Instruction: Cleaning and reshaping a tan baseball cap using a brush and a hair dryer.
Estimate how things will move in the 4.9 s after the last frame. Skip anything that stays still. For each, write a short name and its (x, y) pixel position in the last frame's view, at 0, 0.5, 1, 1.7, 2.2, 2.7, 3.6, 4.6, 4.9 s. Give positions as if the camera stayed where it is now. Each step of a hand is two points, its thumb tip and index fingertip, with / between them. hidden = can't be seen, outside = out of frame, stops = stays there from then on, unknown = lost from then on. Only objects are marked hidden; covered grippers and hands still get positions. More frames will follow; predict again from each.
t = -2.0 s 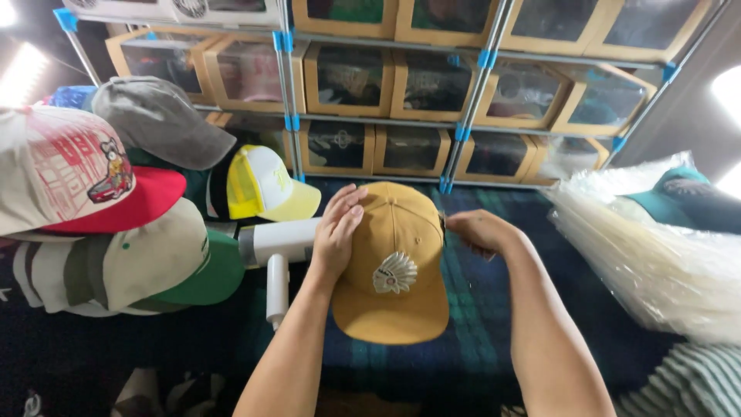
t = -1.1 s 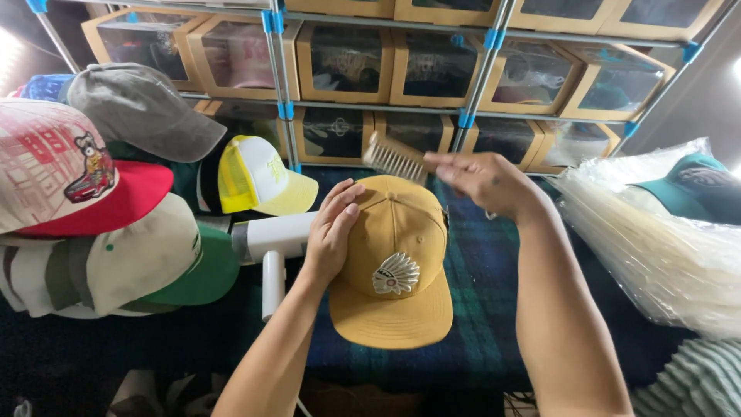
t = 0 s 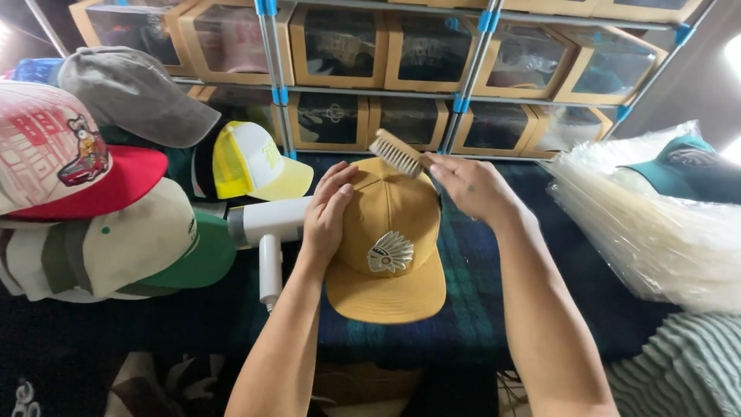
wooden bristle brush: (404, 154) (413, 132) (443, 156) (415, 141) (473, 200) (504, 203) (446, 213) (447, 221) (478, 239)
small dark green cap tag: (440, 199) (440, 199) (440, 199) (440, 199) (440, 199) (428, 191) (407, 176) stops
left hand: (346, 185)/(354, 167) (347, 184)/(355, 166) (345, 181)/(355, 168) (348, 184)/(356, 168) (372, 189)/(372, 175) (446, 184)/(445, 185) (395, 173)/(398, 166) stops
right hand: (434, 171)/(426, 159) (440, 166)/(431, 159) (466, 184)/(463, 185) (446, 167)/(437, 157) (487, 221)/(480, 215) (505, 235)/(502, 224) (458, 229)/(447, 232) (463, 262)/(467, 243) (497, 272)/(498, 254)

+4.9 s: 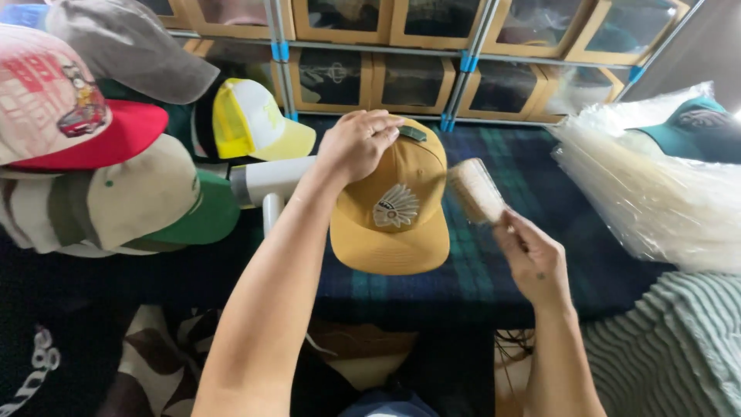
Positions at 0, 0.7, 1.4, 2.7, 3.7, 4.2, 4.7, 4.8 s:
wooden bristle brush: (482, 196) (379, 234) (462, 223) (458, 216) (441, 191) (446, 153) (482, 179) (448, 215)
right hand: (498, 228)/(501, 211) (414, 252)/(419, 249) (485, 249)/(486, 231) (475, 233)/(480, 216) (451, 226)/(447, 223) (458, 189)/(459, 183) (493, 213)/(499, 206) (468, 242)/(469, 240)

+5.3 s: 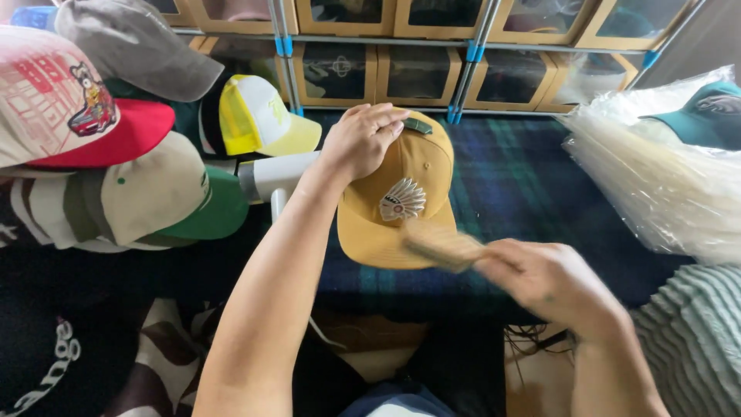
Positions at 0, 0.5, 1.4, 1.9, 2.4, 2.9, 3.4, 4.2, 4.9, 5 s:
wooden bristle brush: (447, 246) (369, 248) (487, 205) (499, 172) (471, 172) (446, 142) (499, 99) (422, 104) (452, 158) (451, 152)
small dark green cap tag: (418, 125) (420, 124) (416, 127) (414, 126) (414, 127) (411, 129) (447, 142) hidden hidden hidden
left hand: (399, 123)/(407, 114) (401, 121)/(408, 115) (401, 123)/(407, 116) (398, 121)/(403, 113) (398, 125)/(403, 116) (398, 127)/(402, 120) (427, 154)/(461, 137) (364, 137)/(367, 118) stops
right hand: (478, 256)/(478, 258) (399, 260)/(418, 255) (511, 233)/(517, 219) (515, 203)/(519, 201) (481, 203)/(464, 218) (460, 179)/(461, 166) (511, 136)/(509, 125) (450, 127)/(449, 120) (459, 166)/(453, 176) (459, 150)/(453, 158)

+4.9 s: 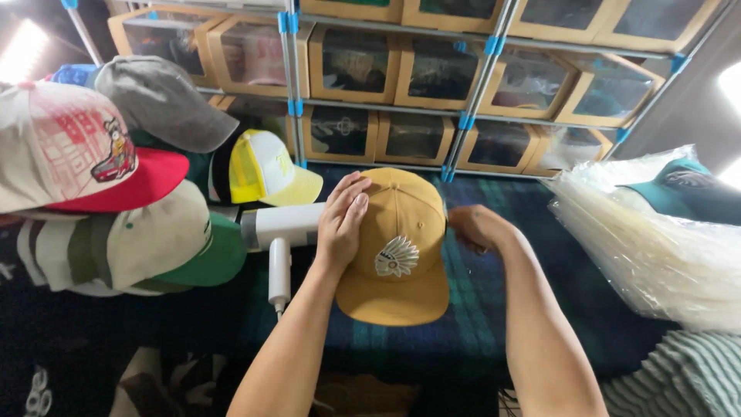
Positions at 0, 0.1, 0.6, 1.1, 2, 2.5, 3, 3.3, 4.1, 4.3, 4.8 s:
wooden bristle brush: (446, 218) (445, 212) (455, 163) (376, 130) (363, 161) (357, 174) (352, 175) (397, 164) (332, 194) (347, 183) (329, 230)
left hand: (362, 195)/(369, 180) (362, 196)/(368, 181) (366, 191)/(370, 183) (366, 157)/(357, 127) (347, 190)/(342, 193) (353, 180)/(335, 191) (348, 171)/(332, 184) (384, 163)/(373, 170) (322, 209)/(320, 210) (336, 201)/(333, 187) (328, 241)/(334, 234)
right hand: (453, 225)/(447, 234) (453, 211)/(447, 217) (468, 192)/(471, 211) (436, 188)/(434, 180) (400, 202)/(398, 203) (407, 199)/(403, 203) (410, 201)/(406, 203) (411, 200)/(409, 203) (422, 182)/(414, 183) (415, 173)/(409, 180) (417, 175)/(404, 173)

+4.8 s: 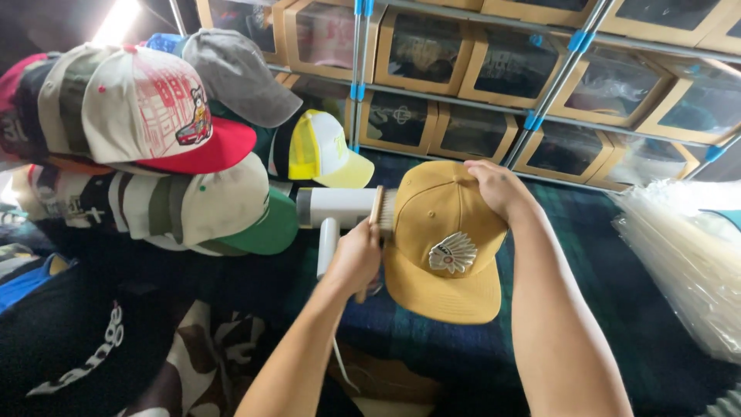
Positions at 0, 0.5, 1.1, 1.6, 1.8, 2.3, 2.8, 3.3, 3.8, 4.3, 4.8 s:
wooden bristle brush: (380, 217) (384, 183) (450, 159) (388, 198) (381, 200) (434, 146) (398, 168) (392, 178) (379, 225) (442, 148) (444, 142)
left hand: (379, 228)/(384, 221) (375, 201)/(373, 187) (441, 175)/(435, 168) (380, 214)/(382, 211) (368, 214)/(367, 221) (403, 163)/(411, 161) (380, 174)/(370, 188) (387, 199)/(386, 193) (373, 246)/(377, 252) (409, 169)/(424, 155) (419, 146)/(426, 148)
right hand: (476, 171)/(462, 167) (472, 171)/(459, 166) (478, 173)/(467, 177) (482, 174)/(465, 171) (482, 175)/(468, 174) (487, 172)/(476, 180) (481, 174)/(466, 174) (488, 177)/(473, 175) (487, 177)/(472, 178) (481, 179)/(467, 182) (487, 178)/(476, 176)

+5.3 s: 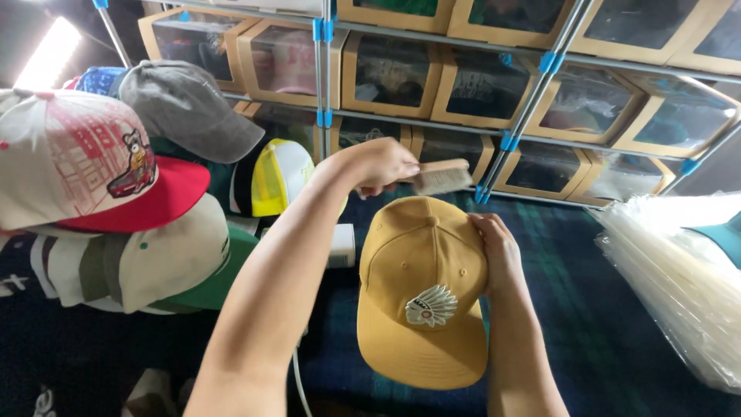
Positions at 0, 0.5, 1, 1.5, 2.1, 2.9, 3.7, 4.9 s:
wooden bristle brush: (437, 176) (431, 183) (401, 170) (425, 246) (398, 230) (371, 303) (371, 303) (338, 261)
left hand: (412, 170)/(410, 181) (398, 193)/(410, 192) (375, 192)/(383, 173) (409, 288)/(407, 245) (390, 267)/(382, 233) (338, 323)/(342, 309) (337, 311)/(335, 308) (327, 288)/(319, 265)
right hand: (474, 222)/(463, 220) (475, 217)/(465, 216) (471, 206)/(462, 202) (454, 209)/(442, 199) (467, 218)/(449, 212) (455, 207)/(444, 199) (450, 207)/(443, 200) (456, 205)/(446, 198)

